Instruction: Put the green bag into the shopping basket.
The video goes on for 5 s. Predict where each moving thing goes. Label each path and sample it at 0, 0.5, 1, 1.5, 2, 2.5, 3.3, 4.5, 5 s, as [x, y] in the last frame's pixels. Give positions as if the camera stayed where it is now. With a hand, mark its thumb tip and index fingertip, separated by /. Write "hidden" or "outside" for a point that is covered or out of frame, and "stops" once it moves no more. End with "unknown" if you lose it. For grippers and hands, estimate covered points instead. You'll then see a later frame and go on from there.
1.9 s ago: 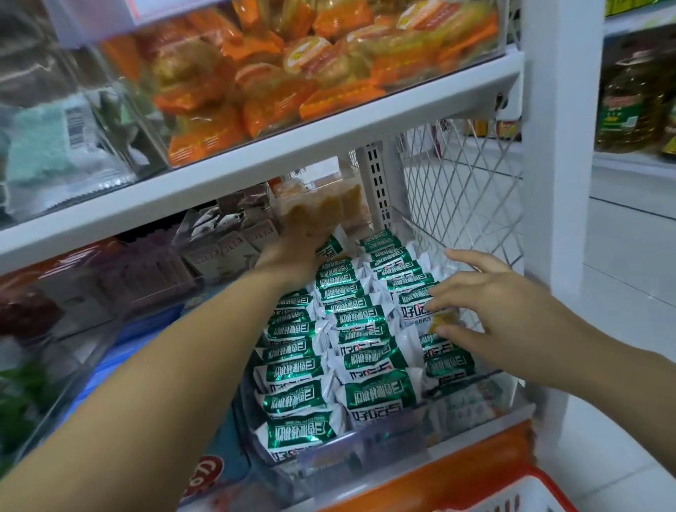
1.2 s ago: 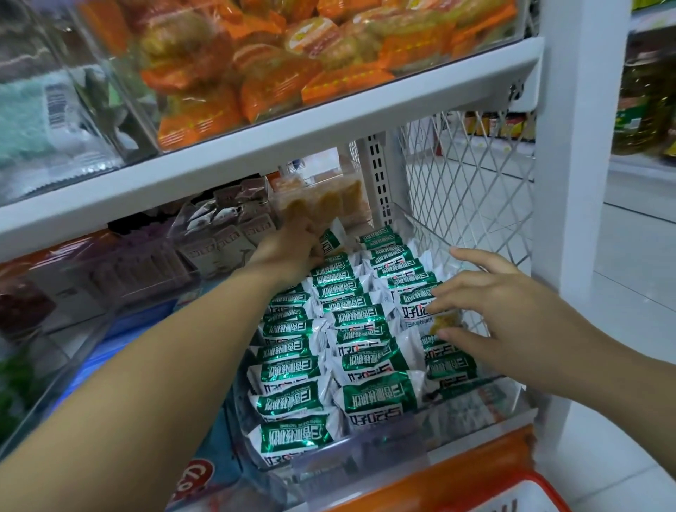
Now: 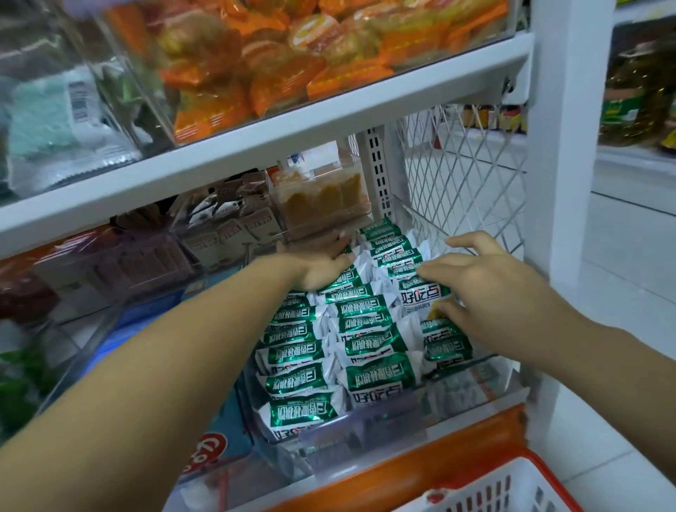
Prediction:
green and white biscuit packet: hidden [428, 290] hidden outside hidden outside hidden hidden [260, 411]
left hand: [358, 252]/[350, 230] [413, 364]/[393, 296] [440, 450]/[437, 398] outside outside outside outside outside [297, 368]/[291, 332]
right hand: [433, 300]/[413, 275] [418, 283]/[432, 254] outside outside outside outside outside outside [485, 398]/[472, 332]

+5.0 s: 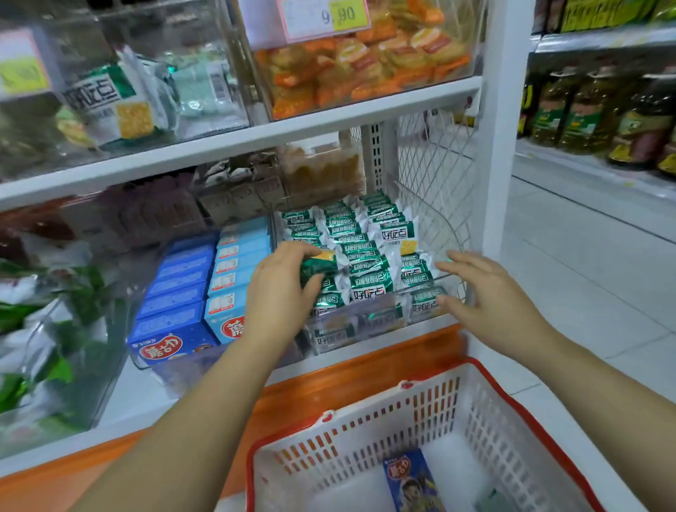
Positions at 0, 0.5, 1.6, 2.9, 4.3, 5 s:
green and white biscuit packet: hidden hidden [455, 274] [485, 255] [464, 272] [461, 273]
left hand: [321, 274]/[317, 252] [390, 225]/[386, 216] [460, 274]/[460, 238] [487, 310]/[482, 300] [451, 313]/[456, 313] [447, 307]/[452, 311]
right hand: [435, 293]/[433, 258] [446, 281]/[449, 243] [477, 259]/[463, 248] [502, 243]/[504, 238] [500, 260]/[502, 263] [499, 261]/[497, 265]

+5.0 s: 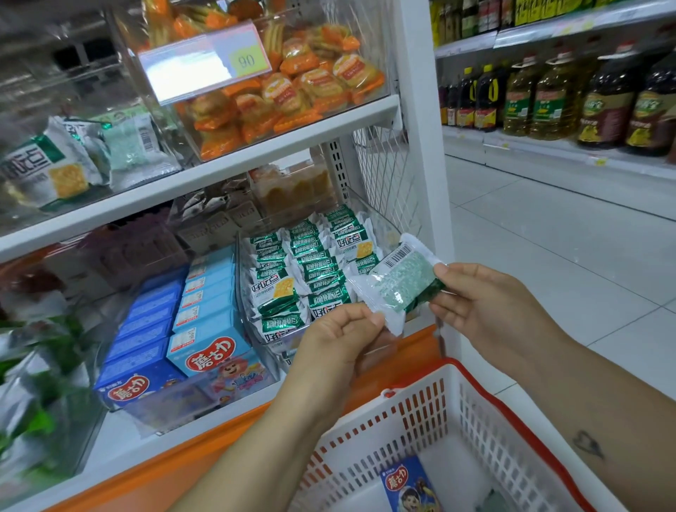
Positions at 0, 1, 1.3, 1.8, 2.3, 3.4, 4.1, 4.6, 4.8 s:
green and white biscuit packet: [399, 282] [280, 235] [281, 249] [279, 260] stops
green and white biscuit packet: hidden hidden hidden [378, 284] [376, 288] [397, 295] [424, 276] [432, 270] [432, 260]
left hand: [385, 318]/[389, 322] [275, 230]/[264, 209] [275, 240]/[266, 229] [398, 271]/[402, 268] [398, 282]/[390, 285] [378, 265]/[384, 267] [395, 270]/[413, 277] [412, 289]/[416, 297] [399, 286]/[412, 294]
right hand: [432, 267]/[433, 270] [412, 284]/[400, 265] [404, 299]/[403, 262] [425, 303]/[404, 277] [440, 294]/[419, 274] [417, 283]/[410, 282] [431, 265]/[431, 251] [439, 256]/[433, 250] [438, 255]/[447, 242]

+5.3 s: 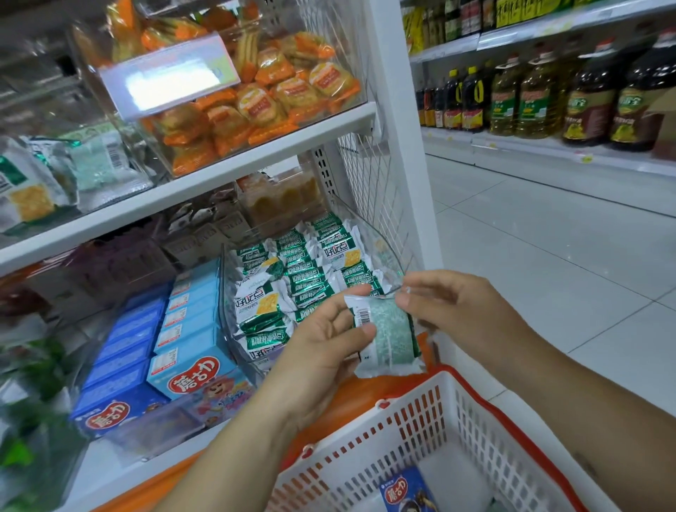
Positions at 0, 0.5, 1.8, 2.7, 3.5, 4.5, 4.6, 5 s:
green and white biscuit packet: [384, 335] [392, 336] [390, 294] [286, 250] [240, 268] stops
green and white biscuit packet: hidden hidden hidden hidden [353, 258] [365, 246] [374, 259] [405, 292]
left hand: [377, 332]/[379, 291] [384, 341]/[383, 295] [387, 326]/[364, 290] [283, 248]/[266, 216] [355, 250]/[358, 240] [353, 228]/[355, 234] [359, 238]/[360, 241] [398, 285]/[394, 268]
right hand: [391, 294]/[392, 279] [401, 290]/[395, 310] [406, 283]/[422, 259] [398, 285]/[392, 255] [394, 295]/[392, 257] [400, 266]/[406, 235] [393, 263]/[397, 232] [411, 272]/[409, 257]

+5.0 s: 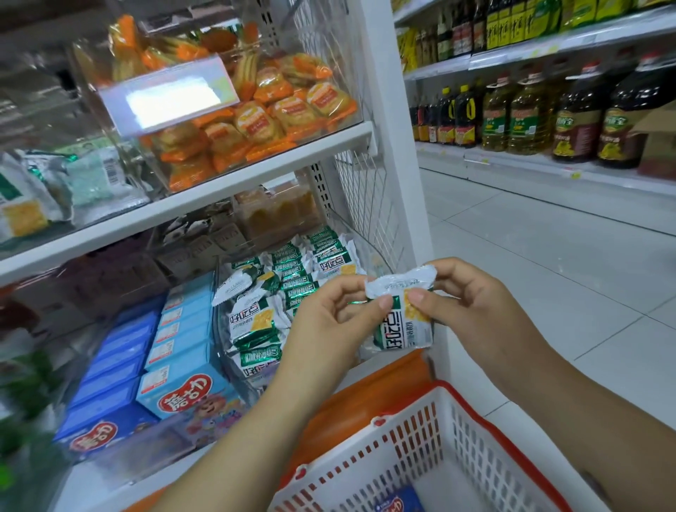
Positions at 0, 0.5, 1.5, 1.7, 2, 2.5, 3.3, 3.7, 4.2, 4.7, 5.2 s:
green and white biscuit packet: [401, 310] [390, 313] [406, 286] [404, 285] [404, 286] [400, 291] [380, 319] [380, 309] [375, 326] [307, 294] [254, 291]
left hand: [394, 304]/[390, 286] [379, 287]/[379, 266] [400, 327]/[399, 327] [402, 325]/[397, 333] [393, 325]/[390, 329] [359, 308]/[363, 305] [367, 302]/[368, 293] [338, 284]/[376, 304] [369, 347]/[362, 293] [299, 300]/[289, 264] [263, 308]/[258, 297]
right hand: [407, 290]/[405, 275] [401, 291]/[404, 274] [418, 284]/[419, 276] [413, 285]/[416, 279] [418, 284]/[410, 278] [416, 292]/[407, 278] [377, 326]/[392, 300] [388, 320]/[388, 305] [388, 312]/[385, 292] [385, 300]/[385, 271] [374, 317]/[381, 272]

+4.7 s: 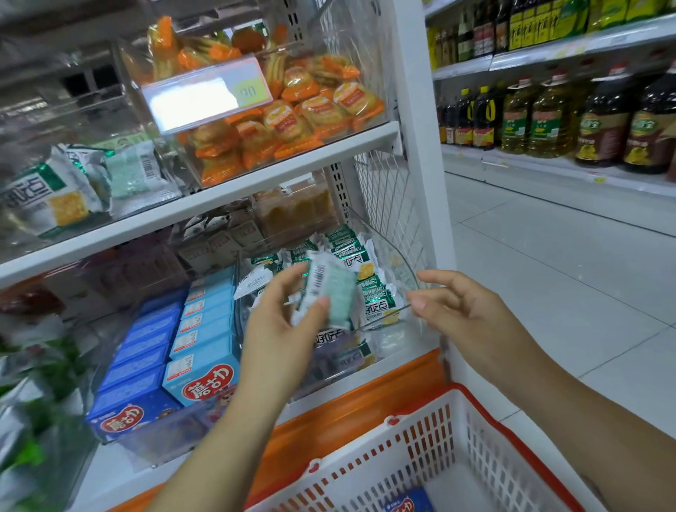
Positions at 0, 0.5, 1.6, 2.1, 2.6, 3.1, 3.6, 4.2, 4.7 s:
green and white biscuit packet: [330, 290] [275, 285] [267, 290] stops
green and white biscuit packet: hidden hidden [378, 277] [411, 303] [406, 311] [405, 503] outside outside outside
left hand: [324, 295]/[315, 260] [286, 303]/[280, 291] [384, 256]/[377, 259] [391, 273]/[382, 270] [397, 275]/[396, 275] [400, 495]/[390, 473] outside [392, 491]/[398, 473] [252, 341]/[265, 326]
right hand: [409, 298]/[409, 269] [395, 315]/[402, 271] [409, 290]/[406, 268] [427, 288]/[412, 283] [424, 298]/[417, 287] [445, 460]/[442, 461] [491, 486]/[479, 439] [459, 463]/[450, 426] [368, 316]/[360, 305]

